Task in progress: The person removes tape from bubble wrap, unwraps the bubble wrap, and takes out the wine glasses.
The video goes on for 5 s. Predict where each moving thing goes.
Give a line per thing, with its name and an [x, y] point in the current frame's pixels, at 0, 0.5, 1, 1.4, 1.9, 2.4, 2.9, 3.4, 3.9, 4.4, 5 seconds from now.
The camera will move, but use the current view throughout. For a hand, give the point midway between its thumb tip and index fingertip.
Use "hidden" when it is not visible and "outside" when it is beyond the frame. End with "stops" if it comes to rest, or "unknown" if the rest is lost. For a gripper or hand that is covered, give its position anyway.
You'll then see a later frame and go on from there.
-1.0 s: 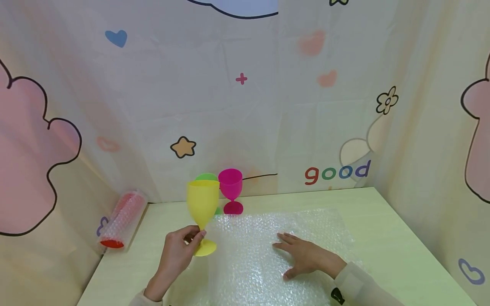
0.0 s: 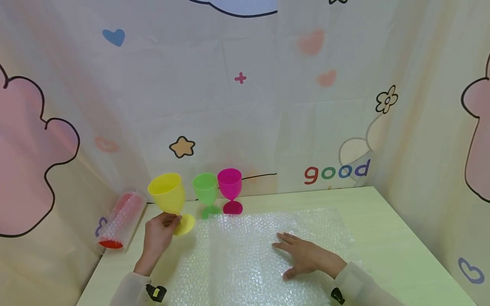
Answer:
yellow plastic wine glass: [170, 198] [171, 192] [175, 192] [178, 193] stops
left hand: [187, 213] [187, 205] [189, 204] [192, 205] [193, 205] [193, 206] [188, 209] [200, 215] [224, 234] [225, 245] [225, 251]

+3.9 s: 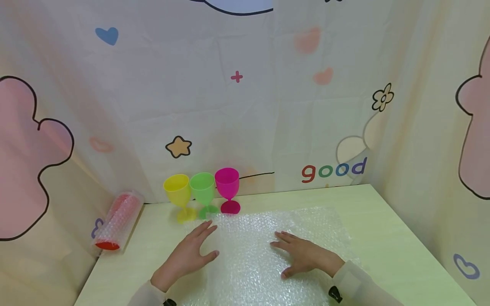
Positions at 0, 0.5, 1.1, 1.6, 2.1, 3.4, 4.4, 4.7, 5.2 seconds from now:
clear bubble wrap sheet: [119, 222] [119, 222] [119, 222] [119, 222] [119, 222] [119, 222] [126, 219] [128, 220] [129, 222]
left hand: [221, 233] [223, 245] [224, 251] [221, 247] [193, 232] [136, 217] stops

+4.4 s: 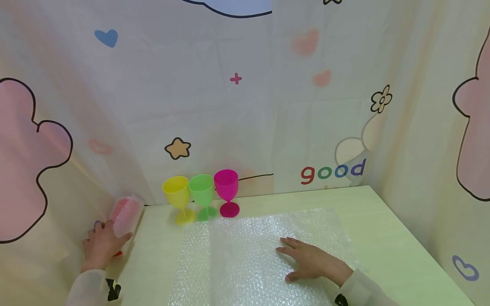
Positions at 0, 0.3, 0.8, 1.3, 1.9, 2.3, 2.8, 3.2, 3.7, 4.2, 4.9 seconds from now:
red plastic wine glass: [122, 219] [125, 221] [126, 222] [127, 216] [144, 212] [156, 216] [192, 218] [218, 228] [232, 239] [238, 247] [248, 250]
clear bubble wrap sheet: [125, 221] [127, 222] [128, 224] [129, 217] [146, 214] [159, 218] [194, 221] [220, 230] [233, 242] [239, 250] [252, 256]
left hand: [133, 223] [136, 223] [136, 222] [138, 219] [151, 218] [164, 222] [194, 223] [219, 229] [231, 234] [237, 241] [248, 246]

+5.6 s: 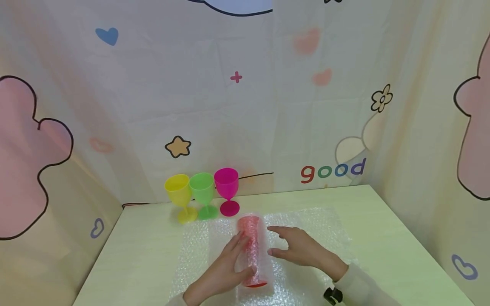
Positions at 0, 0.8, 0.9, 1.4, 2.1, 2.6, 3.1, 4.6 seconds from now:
right hand: [269, 235] [261, 234] [262, 234] [262, 230] [262, 228] [263, 229] [262, 227] [265, 222]

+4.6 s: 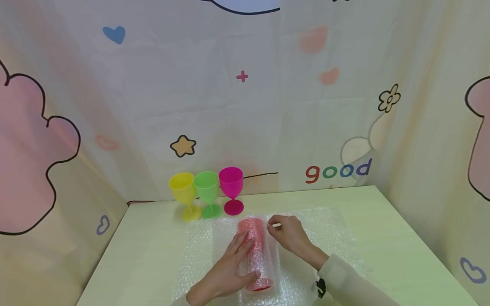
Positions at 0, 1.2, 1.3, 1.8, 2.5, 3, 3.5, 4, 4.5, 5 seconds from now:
clear bubble wrap sheet: [260, 256] [267, 257] [267, 258] [265, 258] [269, 258] stops
left hand: [258, 248] [269, 244] [269, 245] [266, 249] [262, 251] [266, 244] [265, 247] [262, 250] stops
right hand: [269, 222] [266, 213] [266, 213] [269, 215] [277, 216] [266, 214] [266, 214] [269, 213] [273, 213] [265, 215]

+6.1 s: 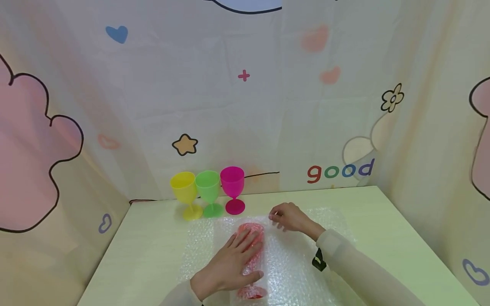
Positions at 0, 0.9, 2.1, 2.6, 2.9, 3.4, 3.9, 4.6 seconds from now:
left hand: [265, 249] [273, 247] [262, 247] [257, 247] [258, 246] [255, 245] [255, 242] [245, 243]
right hand: [270, 214] [265, 215] [281, 213] [286, 211] [286, 209] [291, 204] [273, 242] [280, 258]

